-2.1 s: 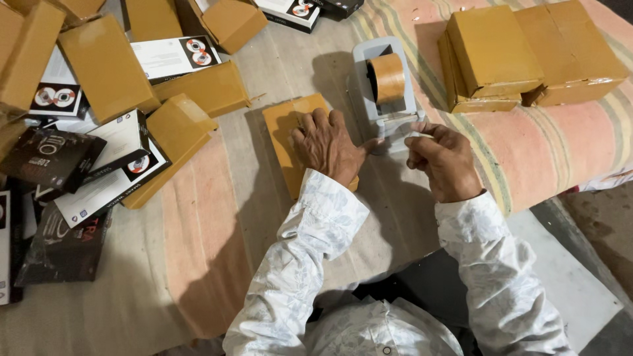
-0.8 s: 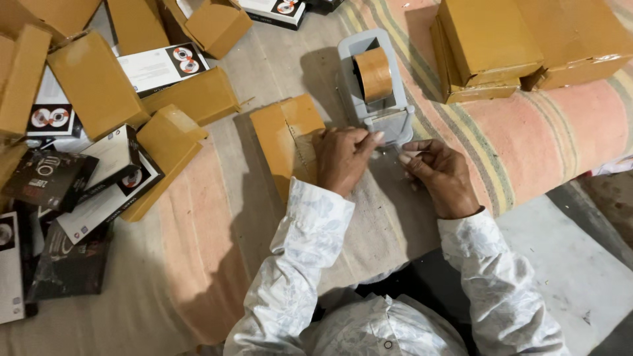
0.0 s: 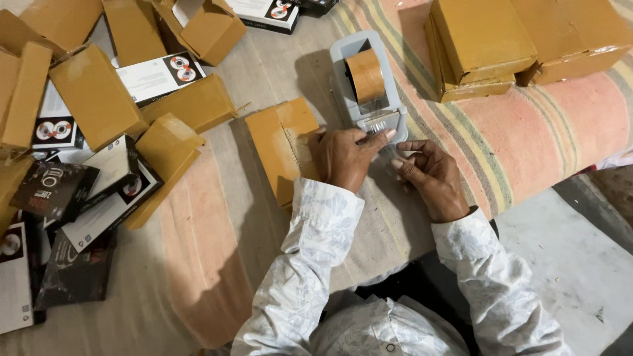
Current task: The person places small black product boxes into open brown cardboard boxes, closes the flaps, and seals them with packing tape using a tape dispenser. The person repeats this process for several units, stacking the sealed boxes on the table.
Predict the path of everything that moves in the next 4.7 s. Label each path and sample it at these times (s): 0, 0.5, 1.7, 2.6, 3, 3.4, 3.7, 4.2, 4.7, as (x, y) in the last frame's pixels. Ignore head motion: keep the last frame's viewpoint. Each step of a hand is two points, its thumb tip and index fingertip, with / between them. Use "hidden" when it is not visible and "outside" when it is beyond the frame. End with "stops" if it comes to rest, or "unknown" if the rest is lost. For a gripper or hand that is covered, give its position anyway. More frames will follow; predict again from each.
brown cardboard box: (287, 150) (289, 150) (300, 156) (293, 154) (295, 154) (300, 149) (308, 167) (315, 184) (312, 183)
strip of clear tape: (391, 148) (393, 160) (302, 150) hidden hidden hidden hidden hidden hidden
left hand: (392, 129)/(375, 151) (384, 144)/(371, 155) (292, 129)/(284, 138) (263, 132)/(257, 116) (255, 118)/(257, 117) (260, 121)/(259, 122) (262, 144)/(253, 152) (264, 174)/(250, 169) (284, 160)/(271, 149)
right hand: (397, 162)/(401, 148) (392, 171)/(403, 154) (306, 151)/(325, 125) (273, 193)/(284, 144) (251, 171)/(273, 113) (259, 193)/(273, 136) (288, 209)/(281, 164) (285, 189)/(285, 152) (295, 166)/(309, 142)

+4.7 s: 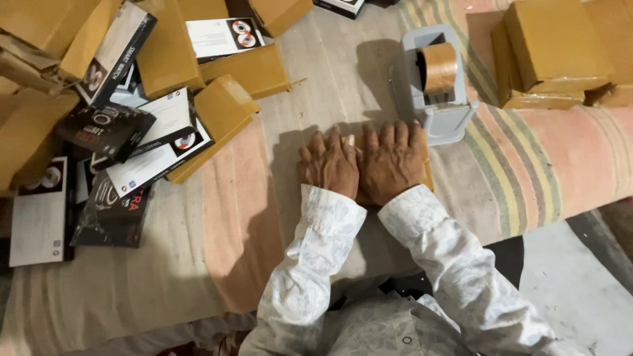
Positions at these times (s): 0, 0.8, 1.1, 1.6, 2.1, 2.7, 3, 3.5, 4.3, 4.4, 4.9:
brown cardboard box: (371, 170) (364, 179) (376, 189) (345, 157) (342, 152) (341, 159) (342, 158) (353, 149) (353, 180) (357, 180) (354, 174)
left hand: (348, 142)/(332, 129) (359, 150)/(331, 150) (364, 164)/(337, 152) (332, 120)/(316, 124) (325, 118)/(312, 128) (326, 128)/(312, 117) (351, 222)/(337, 147) (336, 164)/(316, 131) (320, 186)/(310, 159) (311, 188)/(308, 163) (343, 203)/(310, 164)
right hand: (357, 149)/(372, 128) (364, 151)/(382, 140) (373, 166)/(398, 142) (343, 126)/(357, 123) (351, 123)/(362, 122) (336, 139)/(356, 118) (363, 217)/(349, 145) (385, 156)/(392, 122) (335, 210)/(353, 156) (322, 216)/(329, 162) (381, 217)/(387, 146)

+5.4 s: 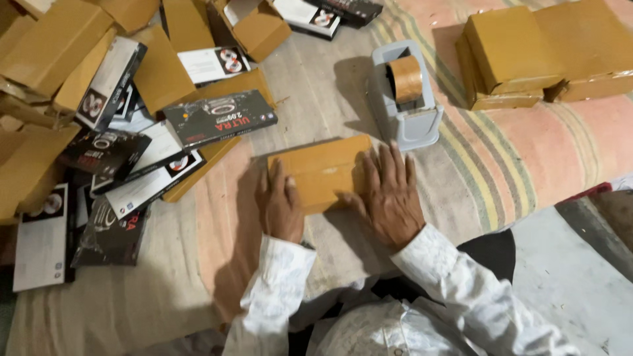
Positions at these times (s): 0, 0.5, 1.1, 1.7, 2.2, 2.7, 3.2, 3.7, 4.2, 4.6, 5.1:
brown cardboard box: (322, 176) (320, 180) (341, 212) (630, 13) hidden hidden hidden hidden (580, 57) stops
brown cardboard box: (206, 160) (206, 160) (206, 160) (206, 160) (206, 160) (206, 160) (206, 160) (225, 125) (354, 203) (388, 235) (355, 213)
black Ultra smartwatch box: (220, 119) (220, 119) (220, 119) (220, 119) (220, 119) (217, 118) (315, 186) (338, 183) stops
left hand: (293, 179)/(278, 158) (305, 148)/(297, 151) (264, 163)/(278, 164) (274, 175)/(274, 171) (274, 175)/(272, 166) (248, 114)/(262, 128) (320, 181)/(321, 182) (256, 152)/(231, 91) (348, 207)/(347, 173) (357, 225)/(351, 180) (318, 208)/(318, 178)
right hand: (348, 196)/(367, 156) (324, 162)/(328, 146) (368, 257)/(356, 189) (586, 83)/outside unknown

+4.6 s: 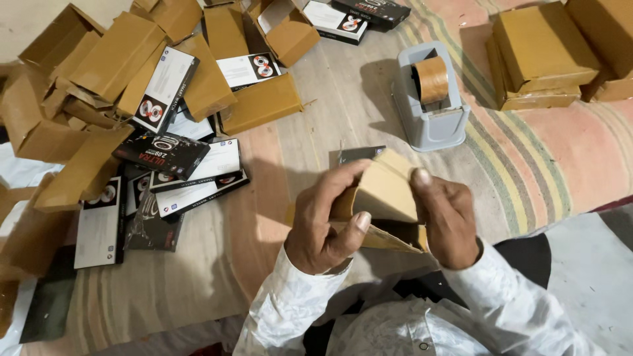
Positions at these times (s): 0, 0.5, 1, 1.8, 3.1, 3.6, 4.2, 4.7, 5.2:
brown cardboard box: (376, 210) (353, 196) (313, 203) (332, 205) (345, 190) (351, 196) (352, 193) (354, 189) (348, 185)
black Ultra smartwatch box: (356, 158) (356, 158) (364, 194) (495, 110) (346, 177) (355, 184) hidden hidden hidden
left hand: (366, 212)/(362, 171) (332, 198)/(334, 170) (279, 197)/(285, 177) (289, 211)/(313, 175) (307, 164)/(299, 141) (322, 169)/(334, 151) (336, 169)/(345, 159) (332, 163)/(338, 154) (327, 161)/(330, 158)
right hand: (425, 174)/(413, 207) (392, 197)/(387, 182) (376, 196)/(379, 185) (510, 143)/(499, 137) (385, 195)/(396, 167) (406, 161)/(382, 154) (398, 170)/(387, 160) (384, 160)/(384, 163) (394, 175)/(398, 163)

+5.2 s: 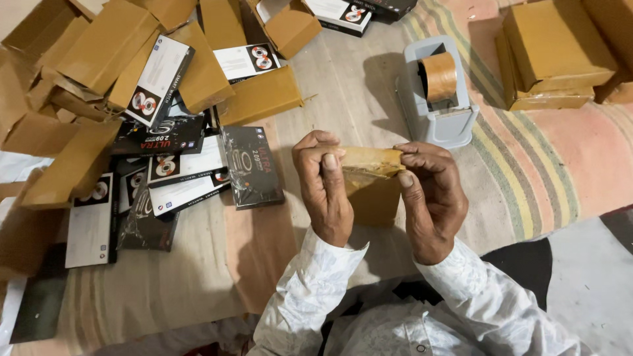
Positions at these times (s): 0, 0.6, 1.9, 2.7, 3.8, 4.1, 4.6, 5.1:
brown cardboard box: (370, 186) (367, 183) (370, 181) (365, 183) (366, 180) (355, 201) (334, 223) (337, 224)
strip of clear tape: hidden hidden hidden hidden (436, 146) (428, 162) (391, 202) (386, 207)
left hand: (336, 157)/(339, 153) (362, 163)/(354, 147) (412, 201)/(408, 169) (406, 199)/(422, 152) (419, 199)/(417, 162) (407, 224)/(409, 186) (397, 251)/(373, 165) (397, 250)/(367, 168)
right hand: (403, 174)/(408, 162) (398, 165)/(394, 146) (487, 137)/(488, 126) (448, 93)/(467, 71) (439, 143)/(441, 150) (442, 158)/(450, 165) (396, 212)/(378, 166) (384, 215)/(382, 168)

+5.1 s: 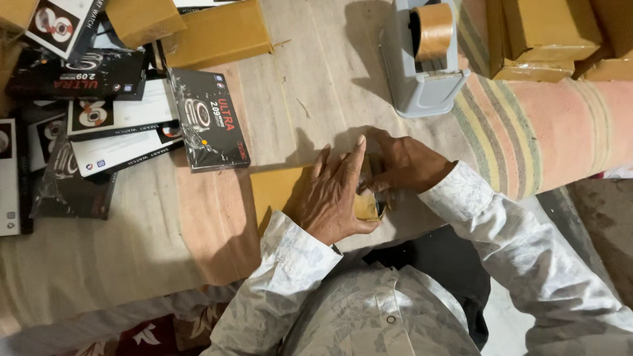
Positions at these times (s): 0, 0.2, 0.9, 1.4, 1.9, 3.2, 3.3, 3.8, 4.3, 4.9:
brown cardboard box: (316, 196) (317, 197) (340, 174) (383, 162) (381, 180) (384, 206) (387, 204) (387, 206) (383, 205) (372, 194)
black Ultra smartwatch box: hidden hidden (378, 151) (398, 126) (390, 149) hidden hidden hidden hidden hidden
strip of clear tape: (372, 180) (370, 184) (366, 164) (389, 146) (382, 163) (399, 170) (403, 170) (399, 177) (391, 183) (385, 156)
left hand: (379, 226)/(359, 135) (378, 225)/(361, 136) (394, 192)/(343, 115) (412, 197)/(311, 88) (339, 138)/(337, 71) (370, 150)/(379, 138) (381, 154)/(383, 139) (368, 150)/(355, 147) (360, 153)/(351, 154) (353, 141)/(340, 147)
right hand: (368, 188)/(367, 136) (365, 195)/(371, 135) (407, 192)/(415, 142) (414, 161)/(440, 76) (447, 129)/(410, 110) (437, 159)/(425, 145) (441, 159)/(429, 147) (447, 163)/(428, 153) (448, 168)/(424, 161) (441, 137)/(419, 130)

